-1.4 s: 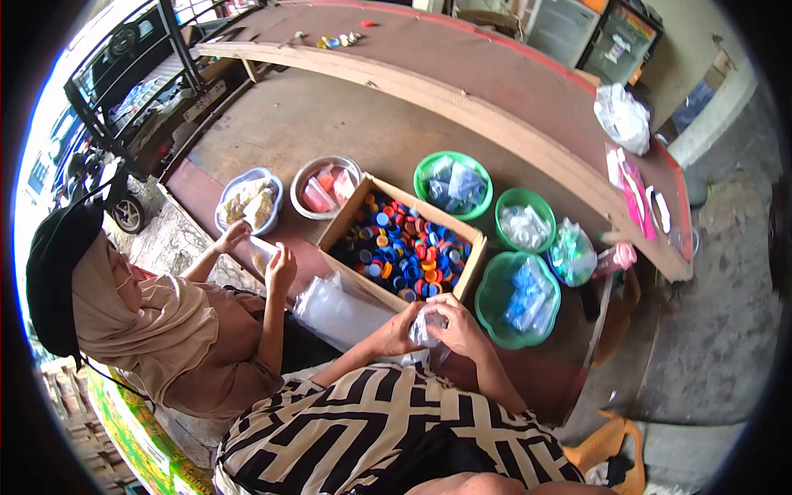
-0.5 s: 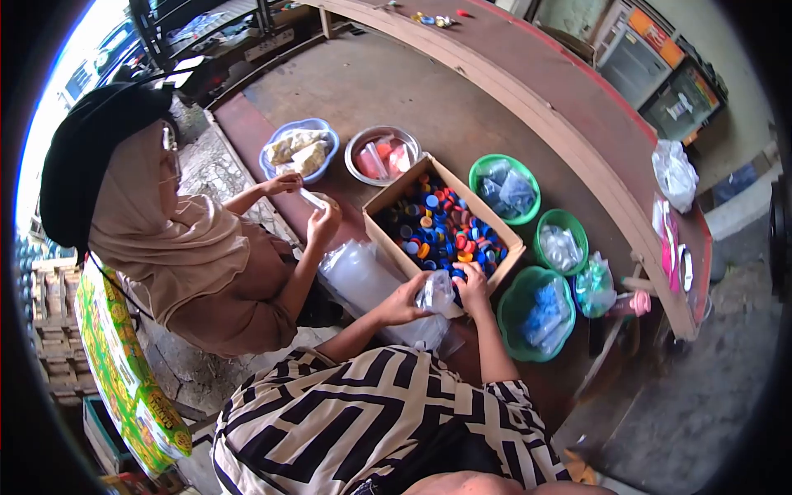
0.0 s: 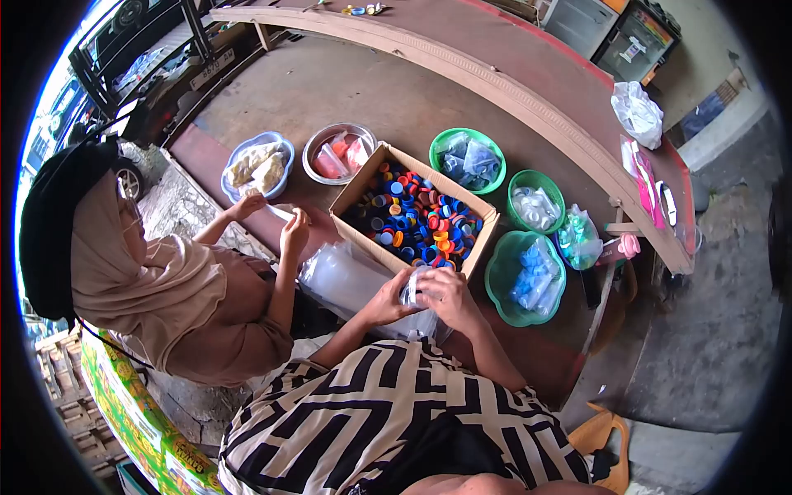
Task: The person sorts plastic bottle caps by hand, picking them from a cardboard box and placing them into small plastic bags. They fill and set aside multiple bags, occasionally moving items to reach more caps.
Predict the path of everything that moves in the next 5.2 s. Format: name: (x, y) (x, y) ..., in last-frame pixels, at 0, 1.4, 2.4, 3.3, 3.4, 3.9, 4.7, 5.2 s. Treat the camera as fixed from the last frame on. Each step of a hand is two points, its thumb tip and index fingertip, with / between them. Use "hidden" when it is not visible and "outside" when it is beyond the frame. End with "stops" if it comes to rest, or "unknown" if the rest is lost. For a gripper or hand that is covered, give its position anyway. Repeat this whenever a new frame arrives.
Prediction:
small clear plastic bag: (415, 291) (399, 270) (401, 271) (404, 278) (404, 278) (404, 279) (402, 269) (415, 270)
left hand: (423, 306)/(420, 267) (398, 274)/(405, 255) (403, 280)/(406, 256) (403, 284)/(410, 263) (403, 283)/(410, 263) (404, 284)/(408, 264) (399, 274)/(406, 253) (413, 276)/(421, 256)
right hand: (422, 291)/(420, 283) (429, 239)/(427, 233) (433, 259)/(428, 250) (434, 261)/(439, 252) (434, 261)/(440, 252) (430, 261)/(438, 248) (433, 251)/(437, 251) (458, 246)/(455, 242)

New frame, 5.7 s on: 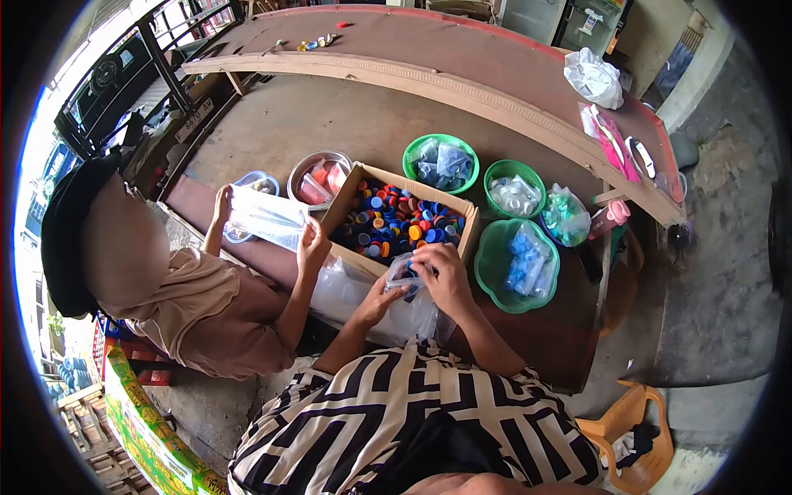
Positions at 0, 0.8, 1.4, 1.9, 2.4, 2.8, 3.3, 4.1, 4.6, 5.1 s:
small clear plastic bag: (403, 277) (416, 295) (404, 282) (414, 290) (421, 292) (424, 296) (414, 292) (392, 309) (398, 309) (392, 316)
blue bottle cap: hidden hidden (437, 248) (423, 270) hidden hidden hidden hidden hidden hidden
left hand: (405, 284)/(408, 261) (413, 293)/(415, 266) (396, 284)/(401, 264) (409, 287)/(414, 267) (414, 284)/(417, 274) (405, 282)/(416, 280) (396, 270)/(407, 262) (366, 302)/(382, 291) (365, 313)/(381, 302) (361, 345)/(373, 341)
right hand: (417, 261)/(418, 255) (445, 253)/(445, 250) (438, 252)/(441, 250) (428, 285)/(428, 280) (437, 295)/(433, 289) (438, 300)/(444, 260) (442, 300)/(439, 291) (440, 279)/(435, 271) (435, 274)/(435, 261) (429, 262)/(429, 249)

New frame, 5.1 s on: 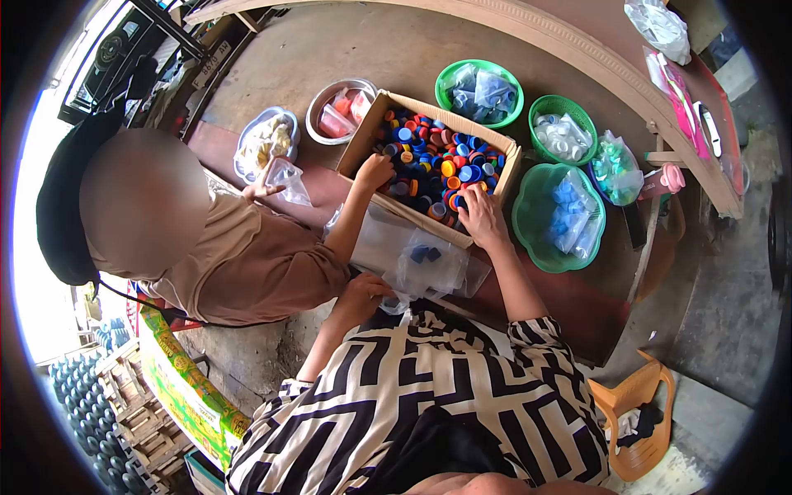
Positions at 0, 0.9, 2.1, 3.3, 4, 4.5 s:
small clear plastic bag: (416, 265) (429, 267) (403, 235) (477, 245) (483, 296) (484, 290)
blue bottle cap: hidden hidden hidden (497, 270) (536, 285) (529, 277)
left hand: (379, 296)/(392, 292) (401, 264)/(403, 241) (389, 226)/(402, 203) (472, 194)/(478, 171) (442, 319)/(454, 315) (436, 308)/(453, 306)
right hand: (460, 206)/(462, 191) (465, 209)/(470, 204) (464, 215)/(466, 213) (494, 247)/(486, 259) (540, 272)/(527, 272) (533, 266)/(525, 262)

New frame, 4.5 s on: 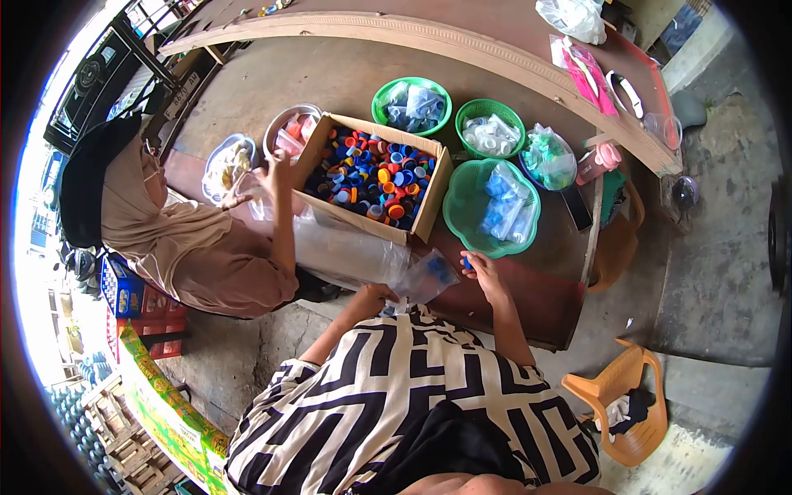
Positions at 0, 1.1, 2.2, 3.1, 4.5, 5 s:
small clear plastic bag: (423, 278) (405, 247) (403, 242) (401, 238) (425, 231) (436, 250)
blue bottle cap: (467, 264) (400, 237) hidden hidden hidden hidden
left hand: (380, 299)/(396, 296) (397, 236)/(417, 221) (387, 233)/(407, 221) (384, 230)/(405, 215) (404, 228)/(398, 235) (428, 239)/(417, 243)
right hand: (468, 252)/(462, 250) (408, 247)/(407, 224) (415, 192)/(418, 187) (401, 197)/(404, 195) (452, 215)/(448, 206) (449, 240)/(447, 234)

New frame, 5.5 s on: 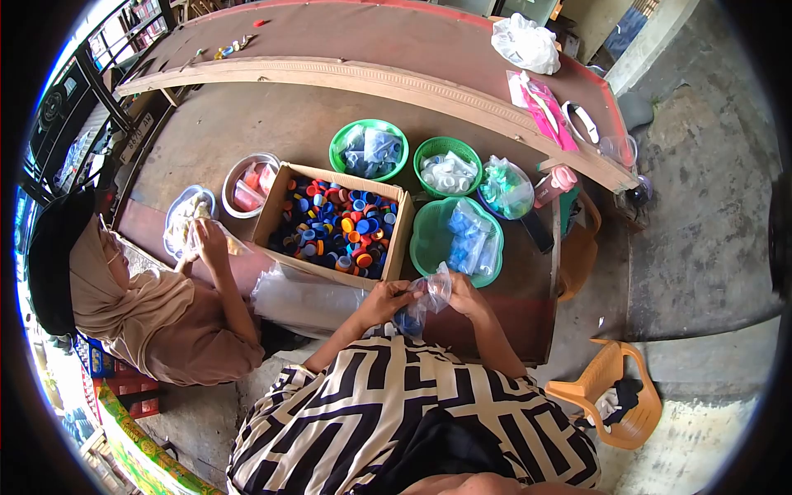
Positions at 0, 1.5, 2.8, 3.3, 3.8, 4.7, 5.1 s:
small clear plastic bag: (424, 297) (486, 318) (522, 333) (530, 336) (538, 323) (503, 354) (488, 360)
blue bottle cap: hidden hidden (543, 314) (553, 324) (583, 326) hidden hidden
left hand: (418, 292)/(411, 296) (469, 325)/(475, 301) (497, 345)/(496, 335) (512, 340)/(505, 339) (516, 330)/(511, 327) (487, 360)/(478, 353) (469, 357)/(457, 351)
right hand: (429, 286)/(428, 281) (503, 308)/(492, 299) (547, 314)/(538, 308) (557, 320)/(545, 313) (583, 325)/(583, 310) (524, 342)/(518, 334) (513, 349)/(506, 360)

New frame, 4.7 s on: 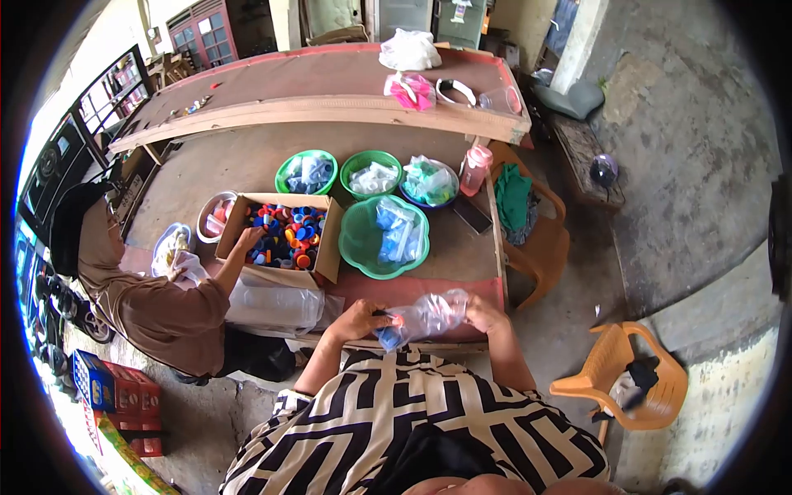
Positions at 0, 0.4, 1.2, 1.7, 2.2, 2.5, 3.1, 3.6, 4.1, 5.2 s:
small clear plastic bag: (423, 318) (403, 322) (356, 309) (330, 283) (326, 274) (329, 268) (325, 266) (326, 268) (323, 271) (332, 248)
left hand: (399, 319)/(394, 318) (380, 318)/(372, 318) (339, 308)/(335, 302) (314, 277)/(314, 270) (314, 278)/(322, 279) (311, 267)/(319, 269) (313, 261)/(317, 264) (311, 257)/(311, 254) (312, 262)/(312, 258) (299, 254)/(309, 259)
right hand: (447, 304)/(440, 298) (423, 305)/(428, 324) (356, 301)/(353, 299) (330, 279)/(333, 277) (322, 265)/(321, 260) (330, 259)/(332, 256) (325, 257)/(330, 255) (329, 260)/(328, 256) (320, 266)/(322, 260) (363, 224)/(367, 221)

